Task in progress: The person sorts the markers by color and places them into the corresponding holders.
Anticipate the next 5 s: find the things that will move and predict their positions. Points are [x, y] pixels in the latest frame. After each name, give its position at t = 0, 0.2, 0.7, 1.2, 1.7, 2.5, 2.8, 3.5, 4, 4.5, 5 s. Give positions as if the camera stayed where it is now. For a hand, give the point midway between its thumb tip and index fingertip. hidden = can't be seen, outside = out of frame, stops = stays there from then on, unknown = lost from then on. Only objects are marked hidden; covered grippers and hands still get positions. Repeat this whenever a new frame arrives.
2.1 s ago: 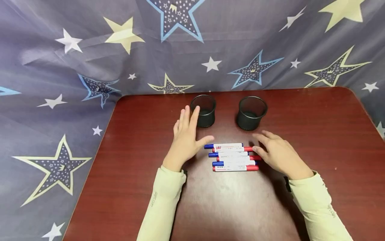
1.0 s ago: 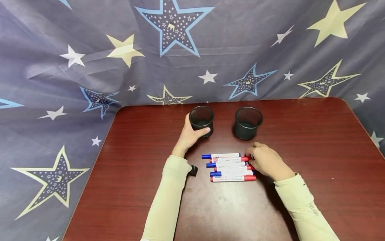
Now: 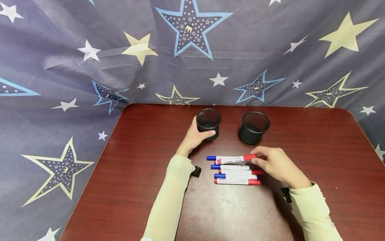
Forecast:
red-capped white marker: [235, 159] [236, 159] [243, 155] [231, 138] [220, 122] [204, 113] [203, 116] [203, 117] [209, 125] stops
right hand: [246, 158] [246, 158] [241, 148] [229, 131] [217, 112] [199, 105] [197, 109] [198, 110] [196, 110] [215, 110] [250, 168]

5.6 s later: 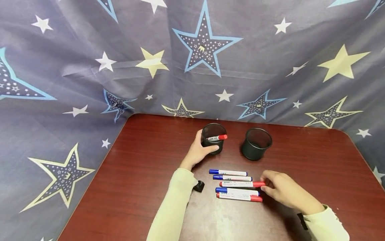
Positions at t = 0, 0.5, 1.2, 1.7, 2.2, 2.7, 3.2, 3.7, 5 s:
red-capped white marker: [242, 184] [250, 152] [218, 125] [211, 131] [209, 132] [207, 130] [219, 136] stops
right hand: [255, 184] [250, 144] [218, 117] [208, 128] [206, 127] [202, 126] [208, 119] [237, 145] [252, 197]

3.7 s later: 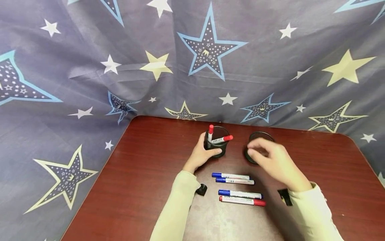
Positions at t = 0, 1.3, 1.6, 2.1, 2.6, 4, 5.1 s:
red-capped white marker: [242, 201] [241, 203] [241, 205] [240, 208] [252, 200] [217, 130] [222, 137]
right hand: [241, 149] [256, 202] [256, 206] [253, 215] [255, 195] [213, 123] [234, 117]

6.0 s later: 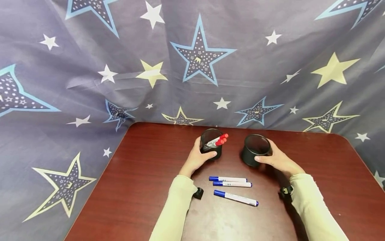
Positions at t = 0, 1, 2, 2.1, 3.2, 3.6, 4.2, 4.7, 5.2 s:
blue-capped white marker: [228, 179] [230, 178] [242, 159] [245, 149] [256, 145] stops
left hand: [206, 143] [207, 176] [235, 147] [238, 140] [252, 135] [254, 132] [251, 136] [213, 183] [211, 187]

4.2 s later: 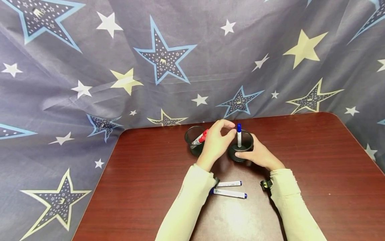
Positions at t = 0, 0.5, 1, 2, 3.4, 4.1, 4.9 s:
blue-capped white marker: [224, 184] [224, 184] [224, 183] [221, 163] [235, 138] stops
left hand: [229, 129] [201, 180] [199, 184] [214, 149] [230, 128] [229, 124] [208, 175]

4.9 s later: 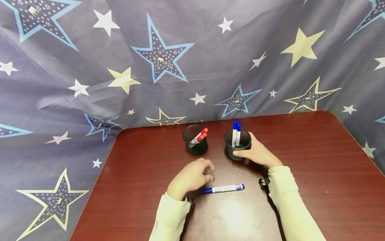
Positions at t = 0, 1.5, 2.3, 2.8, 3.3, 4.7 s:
blue-capped white marker: [223, 189] [225, 171] [240, 128] [245, 133] stops
left hand: [207, 174] [218, 165] [235, 118] [240, 125] [240, 127] [237, 114]

